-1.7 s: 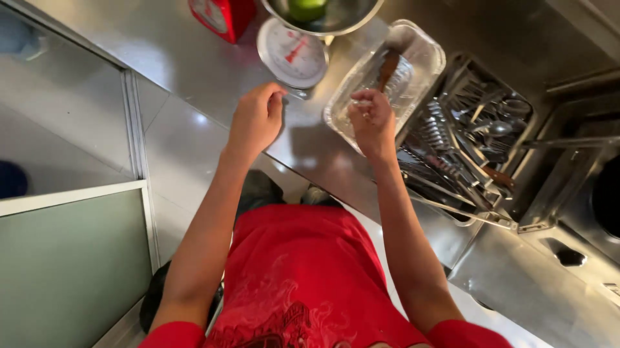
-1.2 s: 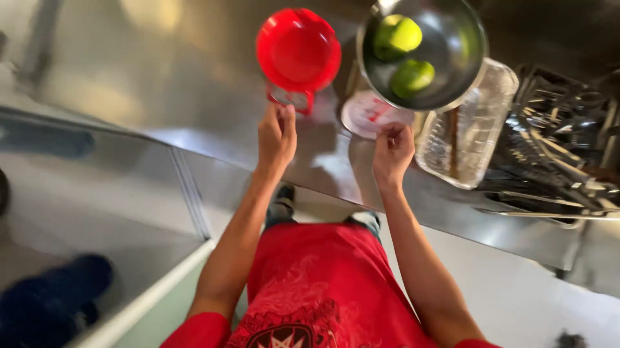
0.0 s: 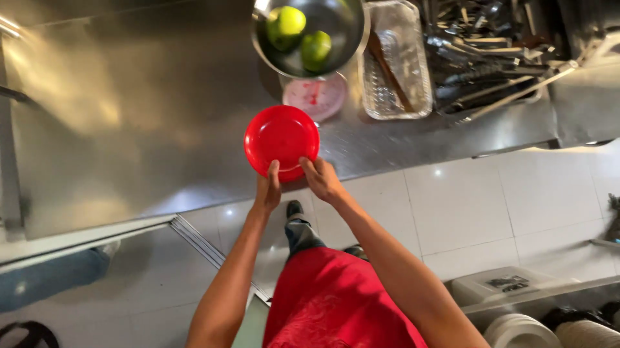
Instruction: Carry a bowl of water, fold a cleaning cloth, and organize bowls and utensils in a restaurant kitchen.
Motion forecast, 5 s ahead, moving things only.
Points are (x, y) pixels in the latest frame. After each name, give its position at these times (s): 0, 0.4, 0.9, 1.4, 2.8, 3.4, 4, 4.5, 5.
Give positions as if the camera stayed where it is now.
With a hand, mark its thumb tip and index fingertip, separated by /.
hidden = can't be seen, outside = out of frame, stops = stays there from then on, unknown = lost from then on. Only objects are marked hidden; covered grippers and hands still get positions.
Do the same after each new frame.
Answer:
red kitchen scale with red bowl: (282, 142) (377, 161) (579, 187) outside outside outside outside outside outside
left hand: (272, 159)/(280, 152) (387, 186)/(384, 172) (592, 209)/(585, 192) outside outside outside outside outside outside
right hand: (303, 158)/(302, 170) (411, 186)/(402, 188) (618, 231)/(593, 222) outside outside outside outside outside outside

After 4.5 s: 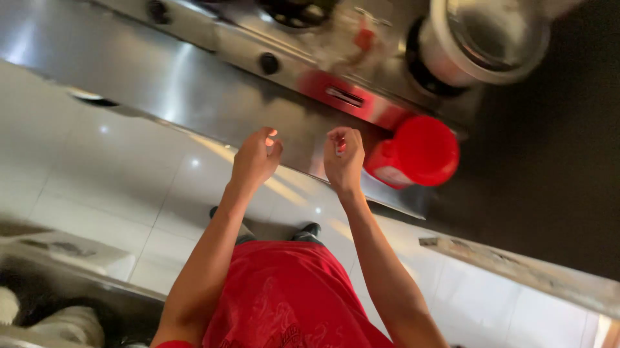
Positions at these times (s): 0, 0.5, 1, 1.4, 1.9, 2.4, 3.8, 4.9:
left hand: (279, 141)/(272, 131) outside outside outside outside outside outside outside
right hand: (333, 138)/(334, 134) (33, 113)/(27, 109) outside outside outside outside outside outside

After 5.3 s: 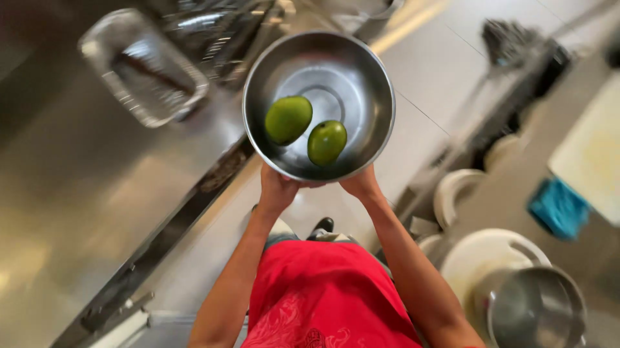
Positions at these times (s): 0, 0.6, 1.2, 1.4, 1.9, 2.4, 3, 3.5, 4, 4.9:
white dial scale with steel bowl of green mangoes: (319, 108) (433, 76) (469, 39) (484, 32) outside outside outside outside outside outside
left hand: (303, 178)/(294, 164) (421, 78)/(424, 40) outside outside outside outside outside outside outside outside
right hand: (326, 165)/(334, 148) (438, 93)/(442, 86) (497, 10)/(508, 1) outside outside outside outside outside outside outside

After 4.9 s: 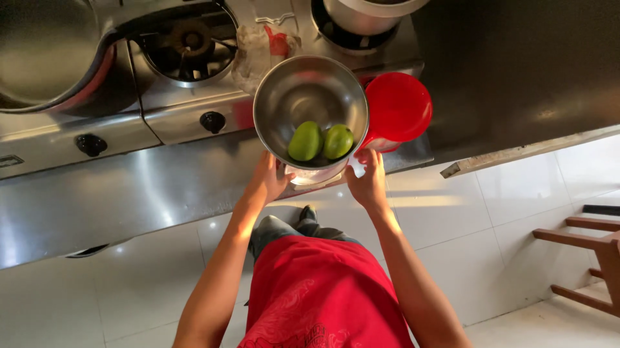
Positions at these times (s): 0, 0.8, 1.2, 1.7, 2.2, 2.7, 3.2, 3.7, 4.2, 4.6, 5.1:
white dial scale with steel bowl of green mangoes: (311, 116) (387, 90) (387, 90) hidden hidden hidden hidden hidden hidden hidden hidden
left hand: (294, 172)/(283, 146) (86, 290)/(67, 284) outside outside outside outside outside outside outside outside outside
right hand: (349, 166)/(359, 152) (152, 240)/(160, 235) (11, 342)/(11, 336) outside outside outside outside outside outside outside outside

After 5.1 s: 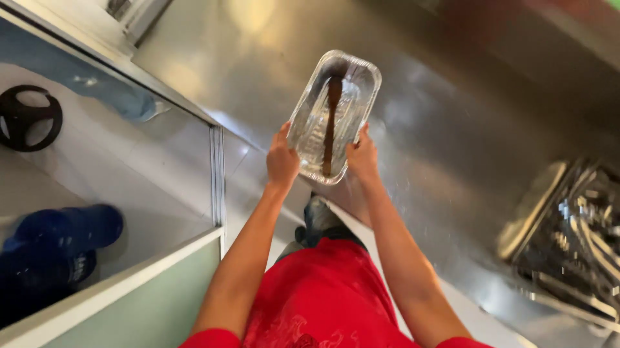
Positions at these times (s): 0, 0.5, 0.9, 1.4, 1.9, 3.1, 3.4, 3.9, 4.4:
foil tray with wooden spatula: (333, 116) (331, 117) (326, 98) (319, 87) (566, 184) stops
steel tray of cutlery: (573, 242) (573, 242) (573, 242) (573, 242) (573, 242) (573, 242) (573, 242) outside outside
left hand: (287, 151)/(288, 123) (287, 143)/(288, 116) (281, 126)/(281, 99) (275, 116)/(274, 88) (301, 112)/(297, 92) (473, 217)/(480, 212) (487, 204)/(492, 197) (471, 194)/(465, 188) (474, 194)/(471, 204)
right hand: (351, 145)/(366, 125) (353, 141)/(366, 119) (350, 125)/(362, 104) (341, 120)/(359, 98) (366, 142)/(393, 123) (501, 293)/(523, 288) (531, 282)/(556, 282) (551, 276)/(574, 280) (564, 261)/(574, 256)

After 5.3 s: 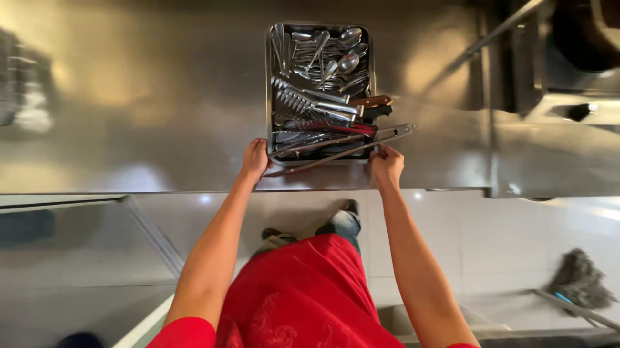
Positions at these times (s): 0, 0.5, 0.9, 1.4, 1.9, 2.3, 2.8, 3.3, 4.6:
long steel tongs: (344, 149) (344, 149) (344, 149) (344, 149) (344, 149) (339, 152) (386, 165) (472, 195) (238, 128)
left hand: (262, 140)/(270, 146) (260, 135)/(262, 147) (263, 137)/(266, 154) (256, 137)/(256, 151) (261, 141)/(259, 144) (319, 170)/(318, 148) (354, 173)/(364, 170) (445, 195)/(456, 175) (233, 193)/(220, 177)
right hand: (373, 154)/(378, 147) (370, 154)/(372, 150) (370, 156)/(374, 154) (363, 161)/(365, 159) (362, 156)/(364, 149) (371, 145)/(372, 150) (412, 158)/(409, 160) (507, 180)/(488, 187) (241, 141)/(236, 131)

